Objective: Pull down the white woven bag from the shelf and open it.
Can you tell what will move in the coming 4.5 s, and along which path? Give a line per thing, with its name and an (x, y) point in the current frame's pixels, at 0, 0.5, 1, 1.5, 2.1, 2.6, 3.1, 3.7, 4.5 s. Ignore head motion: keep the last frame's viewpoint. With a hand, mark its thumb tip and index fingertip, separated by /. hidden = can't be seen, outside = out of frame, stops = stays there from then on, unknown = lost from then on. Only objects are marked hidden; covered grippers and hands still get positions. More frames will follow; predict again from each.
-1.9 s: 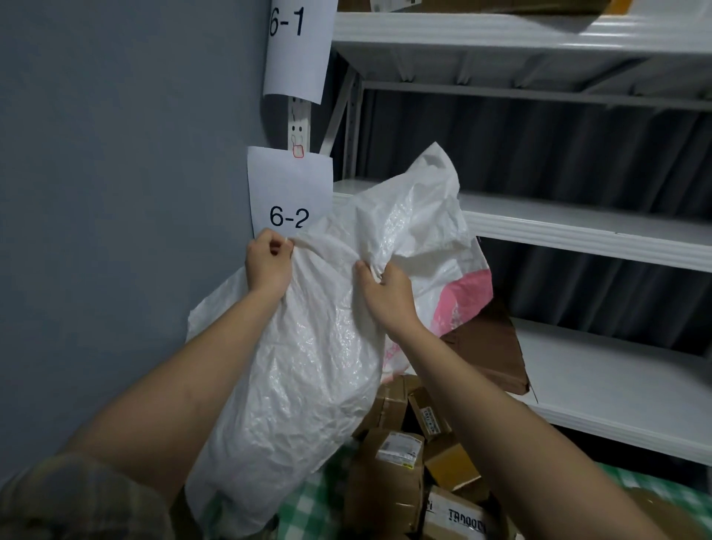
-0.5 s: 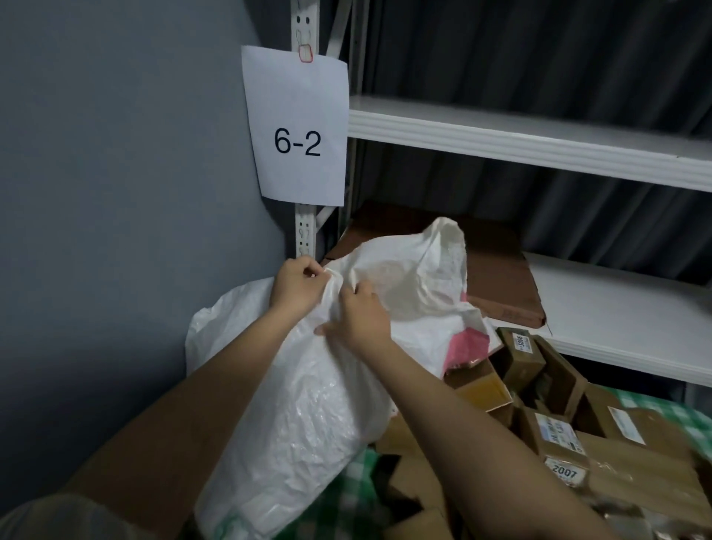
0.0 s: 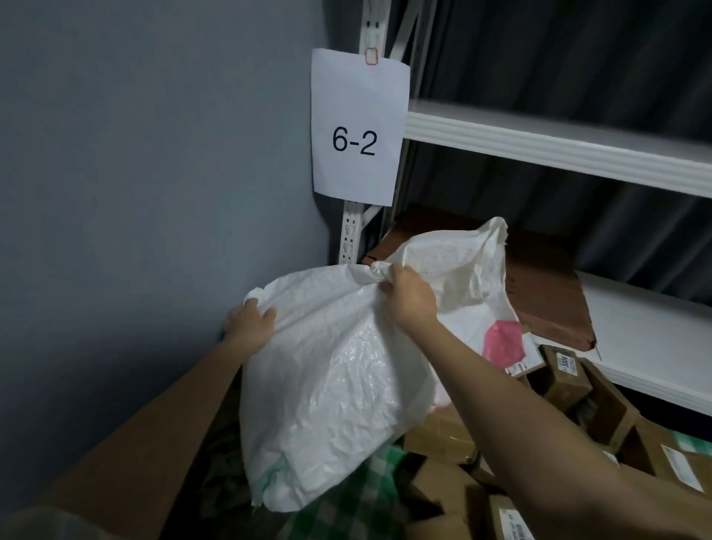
white woven bag: (350, 362) (366, 321) (363, 266) (303, 238) (336, 280) (369, 311) (368, 327) (358, 334) (354, 328)
left hand: (270, 311)/(255, 306) (270, 296)/(268, 329) (317, 207)/(273, 193) (339, 176)/(330, 120) (379, 246)/(394, 197) (391, 285)/(419, 242) (389, 295)/(419, 255) (378, 296)/(412, 259) (376, 275)/(369, 247)
right hand: (387, 279)/(389, 280) (416, 230)/(422, 241) (445, 205)/(446, 209) (372, 244)/(383, 245) (365, 326)/(365, 325) (383, 357)/(387, 368) (429, 294)/(428, 306) (408, 304)/(415, 259) (410, 265)/(439, 282)

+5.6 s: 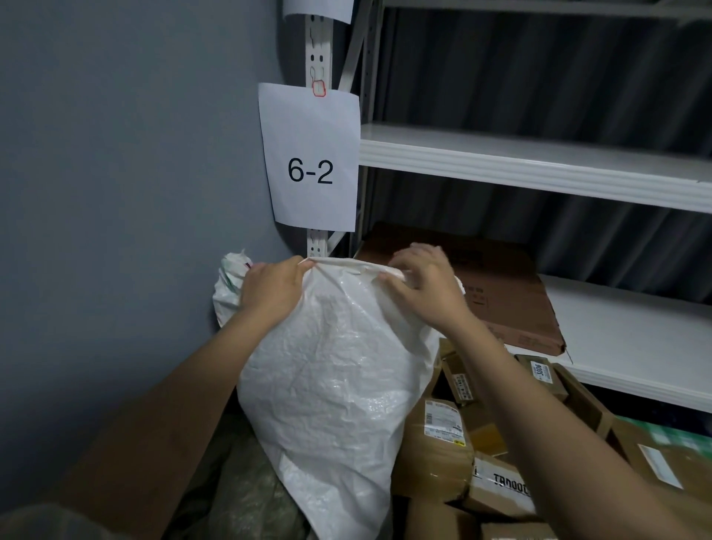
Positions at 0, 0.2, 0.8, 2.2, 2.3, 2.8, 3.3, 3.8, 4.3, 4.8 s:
white woven bag: (334, 379) (332, 376) (329, 374) (335, 379) (335, 378) (337, 373) (339, 362) (338, 351) (338, 343) (341, 334)
left hand: (306, 258)/(299, 275) (301, 256)/(296, 269) (298, 262)/(288, 274) (309, 278)/(308, 286) (309, 280)/(311, 274) (307, 278)/(311, 270) (307, 261)/(315, 250) (297, 250)/(307, 241) (300, 235)/(309, 225) (293, 228)/(305, 214)
right hand: (380, 274)/(388, 271) (404, 265)/(424, 242) (386, 290)/(414, 276) (387, 301)/(414, 281) (389, 313)/(416, 279) (401, 290)/(419, 287) (406, 261)/(418, 269) (404, 246)/(415, 247) (406, 238)/(417, 238) (404, 230)/(417, 229)

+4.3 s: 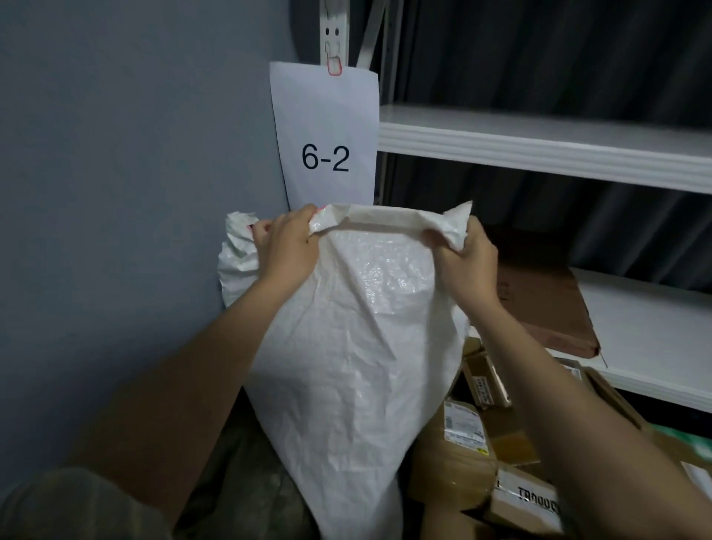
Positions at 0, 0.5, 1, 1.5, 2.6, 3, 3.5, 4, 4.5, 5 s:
white woven bag: (350, 343) (353, 334) (350, 343) (345, 349) (349, 382) (353, 381) (362, 382) (363, 355) (360, 342) (361, 347)
left hand: (311, 226)/(321, 215) (304, 219)/(317, 203) (298, 222)/(312, 210) (312, 223)/(315, 234) (297, 285)/(218, 242) (316, 320)/(250, 272) (324, 310)/(267, 281) (282, 268)/(271, 261) (288, 234)/(286, 225) (294, 238)/(296, 251)
right hand: (426, 231)/(439, 230) (425, 221)/(439, 220) (415, 243)/(455, 207) (370, 315)/(408, 242) (387, 297)/(405, 306) (392, 298)/(408, 312) (413, 294)/(423, 313) (423, 256)/(429, 274) (417, 232)/(429, 250) (415, 251)/(428, 261)

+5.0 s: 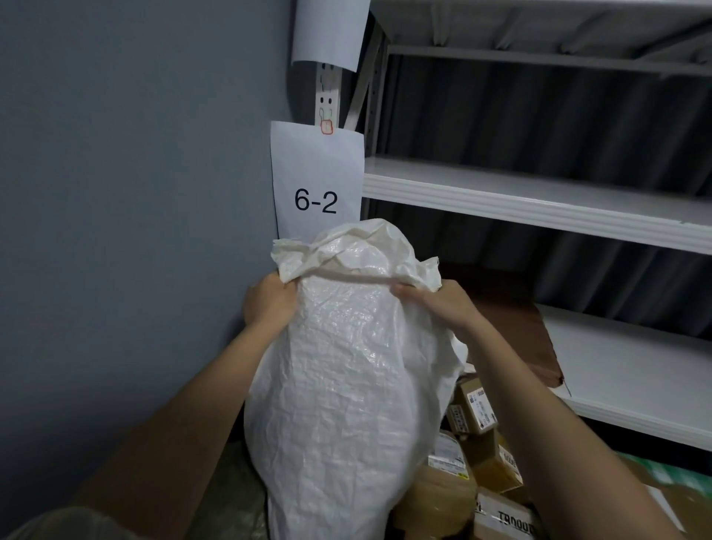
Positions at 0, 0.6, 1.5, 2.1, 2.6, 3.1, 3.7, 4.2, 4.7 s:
white woven bag: (347, 373) (349, 372) (346, 381) (348, 384) (349, 381) (345, 371) (348, 357) (354, 352) (363, 356)
left hand: (289, 273)/(290, 285) (294, 270)/(290, 283) (310, 291)/(305, 312) (329, 366)/(290, 313) (313, 347)/(292, 315) (293, 318)/(287, 301) (289, 292)/(286, 287) (295, 281)/(292, 279) (306, 273)/(301, 279)
right hand: (395, 286)/(407, 295) (415, 326)/(448, 283) (404, 371)/(422, 340) (424, 330)/(420, 359) (426, 318)/(417, 333) (417, 297)/(406, 315) (422, 275)/(422, 308) (435, 264)/(437, 302) (447, 270)/(442, 297)

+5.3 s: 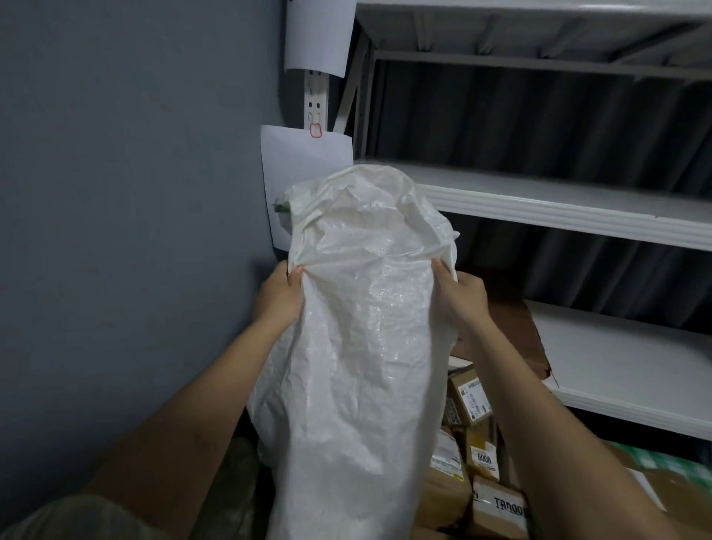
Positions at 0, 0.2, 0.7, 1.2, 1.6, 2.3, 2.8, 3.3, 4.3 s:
white woven bag: (359, 347) (360, 349) (356, 345) (354, 346) (349, 365) (354, 373) (350, 376) (345, 377) (355, 363)
left hand: (295, 264)/(294, 267) (294, 262)/(296, 267) (292, 249)/(294, 258) (289, 253)/(292, 259) (318, 282)/(319, 296) (352, 308)/(349, 306) (336, 370)/(312, 321) (343, 370)/(319, 337) (341, 324)/(338, 338)
right hand: (436, 257)/(432, 286) (436, 260)/(432, 289) (438, 255)/(428, 277) (431, 265)/(441, 267) (364, 337)/(395, 281) (371, 338)/(381, 319) (369, 338)/(380, 331) (359, 360)/(373, 327) (397, 307)/(399, 303)

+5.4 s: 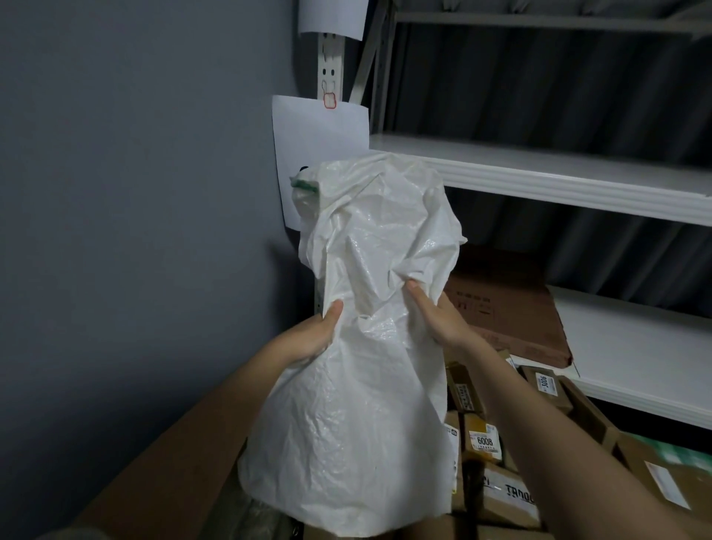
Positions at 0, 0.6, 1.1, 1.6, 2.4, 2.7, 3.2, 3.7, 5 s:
white woven bag: (367, 345) (368, 341) (371, 327) (374, 316) (448, 318) (481, 319) (491, 305) (485, 286) (479, 265)
left hand: (343, 296)/(349, 318) (335, 298)/(338, 292) (339, 285)/(339, 288) (337, 265)/(337, 275) (417, 255)/(411, 276) (450, 256)/(440, 273) (458, 238)/(448, 258) (445, 225)/(435, 242) (434, 211)/(430, 227)
right hand: (407, 278)/(407, 273) (407, 274)/(423, 275) (421, 259)/(438, 266) (423, 240)/(442, 249) (511, 234)/(519, 247) (548, 231)/(550, 247) (563, 210)/(566, 228) (556, 202)/(564, 222) (550, 203)/(557, 218)

